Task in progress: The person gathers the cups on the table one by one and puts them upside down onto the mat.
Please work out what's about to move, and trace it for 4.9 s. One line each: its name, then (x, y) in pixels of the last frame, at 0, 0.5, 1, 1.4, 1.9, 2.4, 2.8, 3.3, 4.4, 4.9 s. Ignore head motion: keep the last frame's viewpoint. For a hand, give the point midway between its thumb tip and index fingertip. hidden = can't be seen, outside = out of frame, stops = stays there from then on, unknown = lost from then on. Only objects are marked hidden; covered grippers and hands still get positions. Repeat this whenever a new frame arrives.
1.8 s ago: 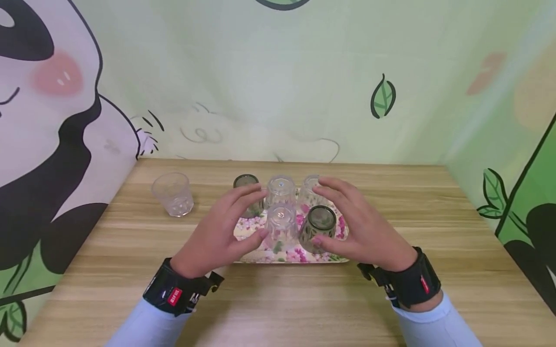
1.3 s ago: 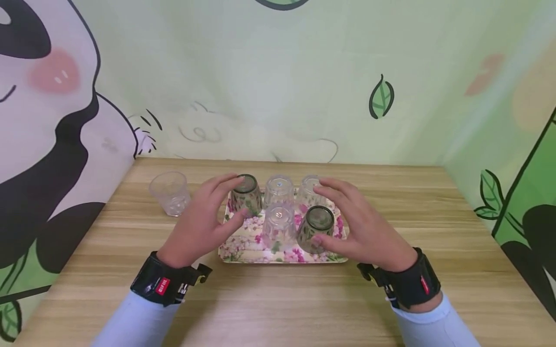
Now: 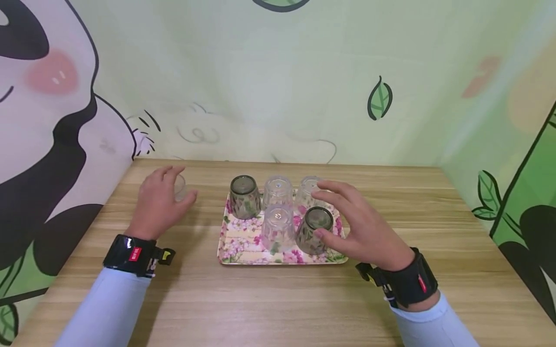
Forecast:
clear glass cup: (172, 192) (172, 192) (173, 194) (172, 195) (171, 197) (170, 194) (173, 188) (182, 183) (220, 189) (239, 204)
left hand: (195, 179) (184, 179) (182, 180) (180, 183) (180, 187) (182, 185) (179, 183) (184, 181) (215, 192) (233, 207)

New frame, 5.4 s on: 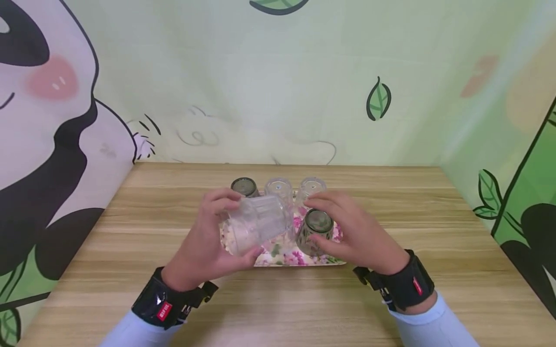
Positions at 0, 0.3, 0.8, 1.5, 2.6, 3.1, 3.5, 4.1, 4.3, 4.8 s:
clear glass cup: (257, 223) (266, 231) (275, 241) (276, 241) (274, 231) (270, 225) (257, 222) (246, 224) (244, 226) (242, 229)
left hand: (248, 223) (256, 231) (264, 240) (264, 243) (241, 211) (222, 192) (205, 184) (207, 184) (210, 185) (214, 189)
right hand: (302, 217) (296, 223) (293, 230) unknown

